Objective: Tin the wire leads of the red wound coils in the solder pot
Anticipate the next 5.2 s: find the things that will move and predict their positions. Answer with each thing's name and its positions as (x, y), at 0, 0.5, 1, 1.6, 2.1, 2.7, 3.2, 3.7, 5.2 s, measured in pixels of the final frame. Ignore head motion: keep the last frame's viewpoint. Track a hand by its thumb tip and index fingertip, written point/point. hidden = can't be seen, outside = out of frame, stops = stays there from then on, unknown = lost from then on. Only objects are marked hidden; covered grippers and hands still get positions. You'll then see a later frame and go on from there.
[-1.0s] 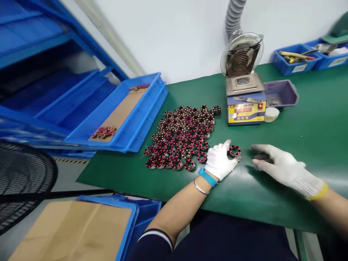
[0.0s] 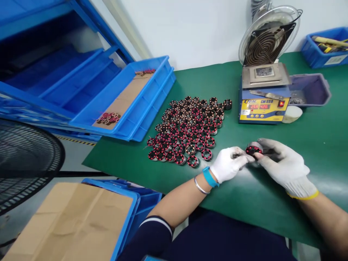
red wound coil: (254, 150) (253, 153) (255, 151) (276, 112) (275, 61) (273, 62) (233, 135) (260, 85) hidden
left hand: (252, 159)/(246, 162) (244, 149)/(236, 159) (245, 161)/(242, 167) (256, 173)/(254, 164) (266, 180)/(259, 168) (262, 169)/(254, 153) (243, 151)/(223, 132) (260, 165)/(237, 136) (260, 170)/(245, 141)
right hand: (254, 153)/(257, 142) (253, 155)/(257, 143) (254, 153)/(258, 143) (271, 116)/(278, 104) (267, 65)/(280, 52) (263, 66)/(276, 53) (231, 139)/(231, 130) (254, 86)/(261, 65) unknown

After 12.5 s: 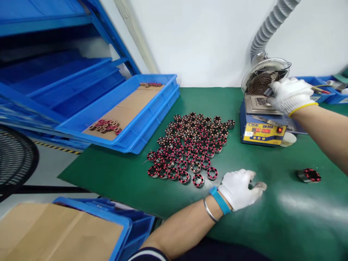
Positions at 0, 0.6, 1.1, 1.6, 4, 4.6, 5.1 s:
red wound coil: (270, 91) (256, 128) (244, 161) (277, 92) (320, 176) stops
red wound coil: (212, 173) (212, 173) (212, 173) (212, 173) (240, 168) (246, 175) (243, 172)
left hand: (267, 187)/(256, 176) (259, 174)/(239, 150) (259, 176)/(234, 149) (265, 185)/(243, 154) (256, 186)/(239, 155) (258, 186)/(247, 159) (253, 180)/(248, 163)

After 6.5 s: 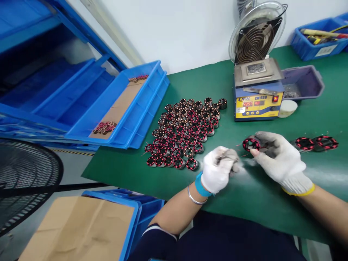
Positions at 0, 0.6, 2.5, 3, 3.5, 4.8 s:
red wound coil: (252, 145) (254, 143) hidden (226, 137) hidden (275, 53)
left hand: (233, 150)/(233, 158) (233, 148)/(234, 155) (250, 151)/(238, 132) (244, 148)/(221, 131) (255, 157)/(235, 131) (236, 145)/(220, 127)

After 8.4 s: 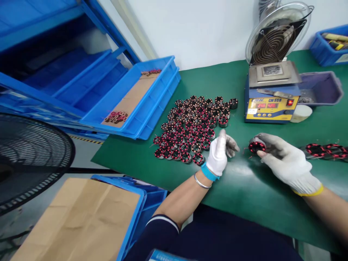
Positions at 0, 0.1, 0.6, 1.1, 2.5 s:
red wound coil: (257, 146) (255, 148) (254, 151) (256, 148) (285, 47)
left hand: (224, 130)/(238, 146) (233, 132)/(241, 145) (242, 138)/(237, 145) (252, 151)/(247, 155) (263, 160)/(258, 155)
right hand: (257, 152)/(256, 137) (255, 153)/(254, 138) (255, 155)/(253, 140) (256, 152)/(256, 138) (278, 55)/(292, 52)

